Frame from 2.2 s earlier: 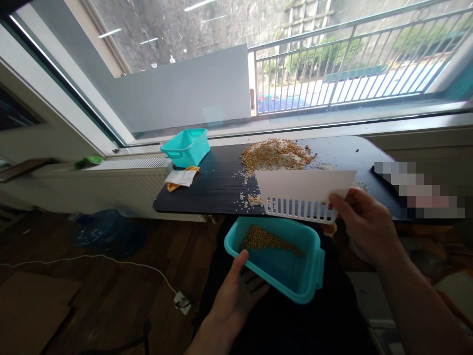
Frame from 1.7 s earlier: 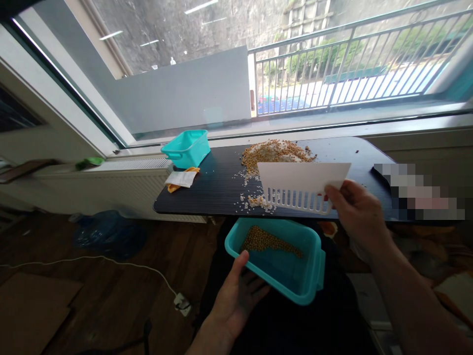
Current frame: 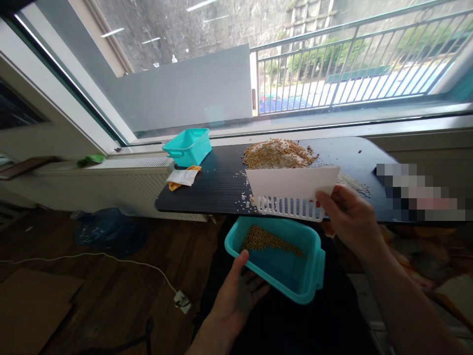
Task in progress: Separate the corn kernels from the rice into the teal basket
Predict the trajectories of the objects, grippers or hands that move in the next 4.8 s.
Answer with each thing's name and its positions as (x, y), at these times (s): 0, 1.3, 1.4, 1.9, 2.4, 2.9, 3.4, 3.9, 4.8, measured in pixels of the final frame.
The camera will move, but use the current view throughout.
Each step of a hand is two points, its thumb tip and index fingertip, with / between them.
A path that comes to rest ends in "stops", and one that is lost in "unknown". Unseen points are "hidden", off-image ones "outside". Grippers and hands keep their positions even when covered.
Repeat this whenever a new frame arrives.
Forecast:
white slotted plastic scraper: (290, 192) (314, 184) (322, 183) (377, 176) (296, 188) (299, 188) (296, 189) (295, 191) (300, 183)
right hand: (315, 192)/(317, 191) (322, 196)/(331, 199) (334, 197)/(345, 202) (381, 192)/(396, 199) (315, 195)/(319, 197) (319, 199)/(324, 201) (318, 196)/(323, 200) (317, 198)/(321, 199) (321, 189)/(324, 190)

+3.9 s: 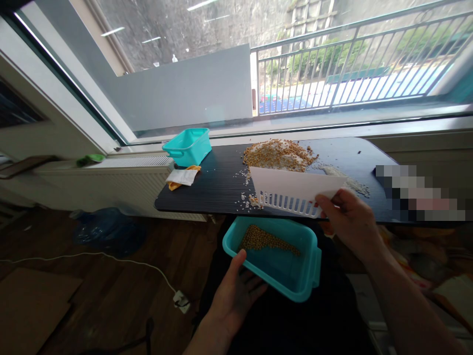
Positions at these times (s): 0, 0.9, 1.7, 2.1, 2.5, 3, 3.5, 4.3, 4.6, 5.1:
right hand: (316, 198)/(320, 199) (321, 190)/(323, 191) (313, 189)/(319, 192) stops

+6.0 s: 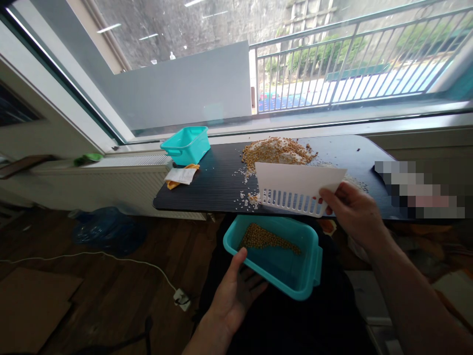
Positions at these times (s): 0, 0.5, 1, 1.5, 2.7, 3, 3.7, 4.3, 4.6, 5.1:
white slotted plastic scraper: (298, 187) (293, 187) (289, 187) (286, 185) (283, 193) (301, 184) (290, 185) (288, 189) (278, 192) (287, 178)
right hand: (319, 190)/(325, 194) (312, 187)/(319, 192) (311, 188)/(316, 192) (307, 185)/(310, 188) (301, 195)/(306, 199) (318, 189)/(322, 192) (308, 188)/(314, 193) (307, 191)/(313, 194) (300, 193)/(304, 197) (305, 178)/(309, 181)

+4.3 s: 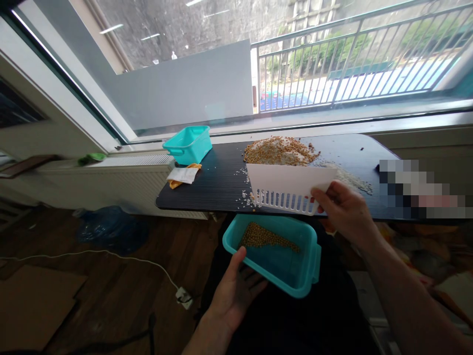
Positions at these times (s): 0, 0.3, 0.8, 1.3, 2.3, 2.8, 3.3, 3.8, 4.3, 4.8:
white slotted plastic scraper: (289, 188) (279, 191) (288, 177) (283, 183) (285, 183) (283, 185) (284, 189) (287, 189) (279, 190) (289, 180)
right hand: (308, 190)/(314, 194) (301, 192)/(305, 196) (307, 177)/(311, 180) (303, 181)/(309, 185) (305, 182)/(312, 187) (304, 182)/(311, 188) (305, 186)/(313, 192) (309, 188)/(316, 192) (300, 191)/(305, 195) (306, 184)/(311, 188)

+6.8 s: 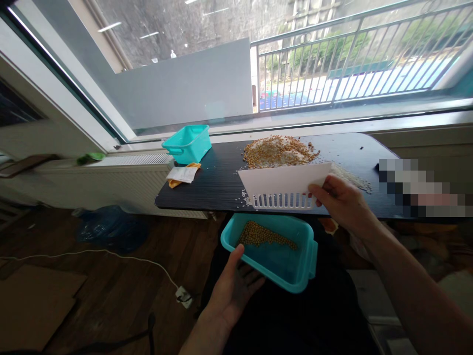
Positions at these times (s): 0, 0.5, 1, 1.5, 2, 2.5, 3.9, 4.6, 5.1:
white slotted plastic scraper: (285, 187) (275, 191) (301, 181) (283, 175) (279, 177) (272, 178) (283, 190) (272, 181) (266, 184)
teal basket with corn kernels: (268, 249) (268, 249) (269, 250) (268, 250) (268, 250) (266, 249) (263, 247) (261, 246) (259, 245)
right hand: (308, 186)/(315, 190) (294, 194)/(298, 199) (315, 187)/(317, 189) (302, 179)/(307, 183) (300, 177)/(303, 178) (292, 176)/(296, 178) (305, 188)/(310, 191) (294, 181)/(298, 184) (288, 182)/(293, 186)

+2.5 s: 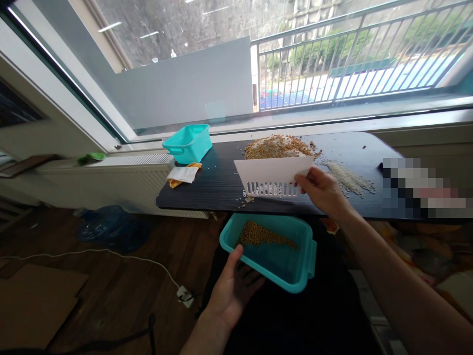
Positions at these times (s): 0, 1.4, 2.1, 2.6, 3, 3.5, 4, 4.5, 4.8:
white slotted plastic scraper: (273, 177) (285, 190) (273, 181) (267, 184) (267, 186) (256, 180) (276, 180) (274, 186) (304, 178)
teal basket with corn kernels: (268, 249) (264, 247) (262, 247) (260, 246) (260, 245) (257, 243) (242, 245) (237, 246) (243, 246)
left hand: (241, 243)/(252, 247) (237, 243)/(250, 245) (235, 242)/(248, 245) (234, 242)/(247, 245) (233, 241)/(246, 245) (230, 240)/(243, 244) (216, 245)/(230, 247) (215, 250)/(226, 252) (222, 249)/(232, 250)
right hand: (293, 175)/(298, 178) (307, 187)/(312, 191) (295, 180)/(300, 184) (290, 181)/(295, 186) (289, 182)/(293, 186) (277, 180)/(281, 184) (286, 192)/(293, 190) (286, 194)/(292, 193) (316, 188)/(324, 191)

